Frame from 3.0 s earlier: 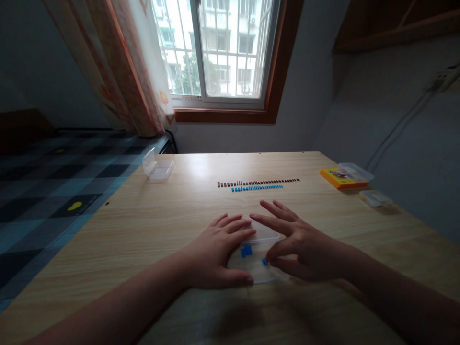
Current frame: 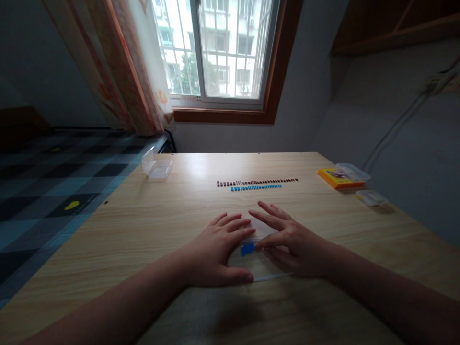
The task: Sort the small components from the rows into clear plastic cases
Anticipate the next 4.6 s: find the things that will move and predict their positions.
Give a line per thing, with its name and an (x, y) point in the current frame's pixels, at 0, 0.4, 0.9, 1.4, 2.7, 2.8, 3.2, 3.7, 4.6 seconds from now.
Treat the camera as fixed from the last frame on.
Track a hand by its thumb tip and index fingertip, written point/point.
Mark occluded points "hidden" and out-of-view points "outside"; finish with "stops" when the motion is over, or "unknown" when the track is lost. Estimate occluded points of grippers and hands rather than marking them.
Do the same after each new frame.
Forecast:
small blue component: (232, 190) (232, 190) (232, 190) (232, 190) (232, 190) (231, 189) (231, 189) (260, 203) (262, 252)
right hand: (268, 249)/(254, 252) (271, 238)/(260, 243) (272, 248)/(257, 252) (269, 248)/(255, 253) (233, 187)/(230, 187) (233, 188)/(229, 188) (231, 190)/(231, 191) (263, 203)/(260, 202) (267, 252)/(262, 251)

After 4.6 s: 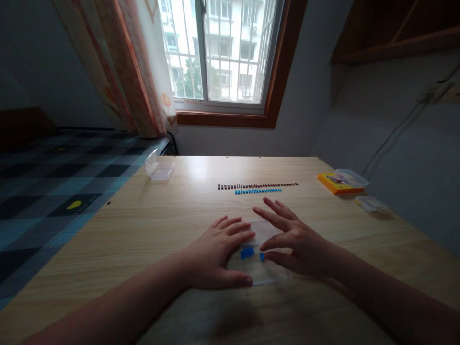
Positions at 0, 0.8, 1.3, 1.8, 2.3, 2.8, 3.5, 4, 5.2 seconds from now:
small blue component: (236, 193) (236, 193) (236, 193) (236, 193) (236, 193) (234, 191) (243, 196) (266, 238) (261, 252)
right hand: (267, 256)/(261, 255) (266, 255)/(258, 258) (265, 254)/(257, 257) (270, 236)/(263, 238) (264, 202)/(255, 202) (236, 193)/(232, 190) (245, 199)/(241, 198) (270, 241)/(263, 238) (273, 254)/(262, 259)

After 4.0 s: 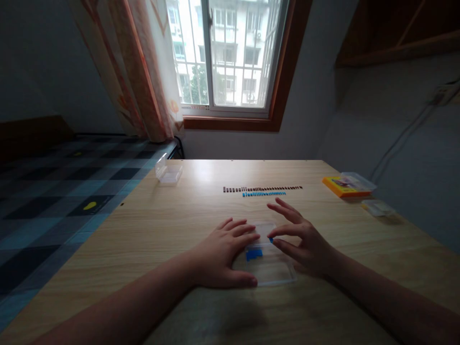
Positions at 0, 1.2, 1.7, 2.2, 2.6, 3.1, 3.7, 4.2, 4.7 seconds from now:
small blue component: (271, 240) (266, 254) stops
right hand: (275, 243)/(269, 240) (278, 256)/(267, 260) (276, 253)/(265, 257) (278, 252)/(268, 257) (282, 237)/(276, 241) (277, 254)/(269, 260) (276, 255)/(268, 259) (282, 225)/(273, 224) (256, 198)/(248, 192)

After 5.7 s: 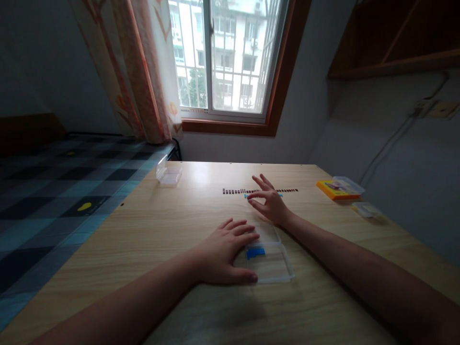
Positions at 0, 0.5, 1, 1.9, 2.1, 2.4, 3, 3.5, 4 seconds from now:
small blue component: (249, 199) (281, 241) (273, 261) (266, 251) stops
right hand: (250, 201)/(247, 201) (281, 243)/(277, 242) (278, 262)/(269, 261) (278, 255)/(268, 258) stops

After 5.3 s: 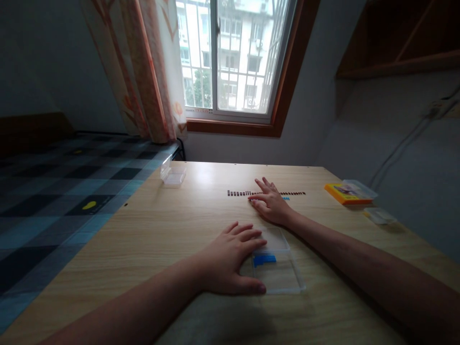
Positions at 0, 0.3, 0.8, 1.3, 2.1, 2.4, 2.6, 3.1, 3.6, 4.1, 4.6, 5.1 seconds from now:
small blue component: (249, 200) (251, 206) (250, 205) (267, 218) (265, 273) (262, 272) (262, 269) (259, 267) stops
right hand: (253, 202)/(248, 201) (256, 204)/(252, 204) (252, 207)/(251, 208) (271, 217)/(270, 219) (274, 272)/(269, 277) (272, 274)/(265, 278) (272, 273)/(263, 275) (270, 274)/(261, 275) (271, 274)/(262, 275) (271, 272)/(260, 272) (270, 273)/(260, 272) (279, 256)/(269, 259)

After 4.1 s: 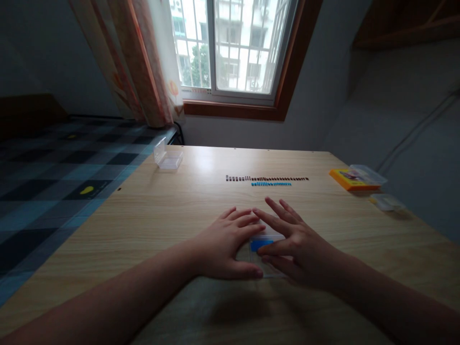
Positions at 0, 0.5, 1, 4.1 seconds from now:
left hand: (263, 281)/(268, 231) (263, 281)/(268, 231) (263, 284)/(267, 230) (224, 183)/(223, 201)
right hand: (267, 257)/(256, 257) (267, 258)/(256, 257) (277, 241)/(266, 245) (293, 158)/(292, 145)

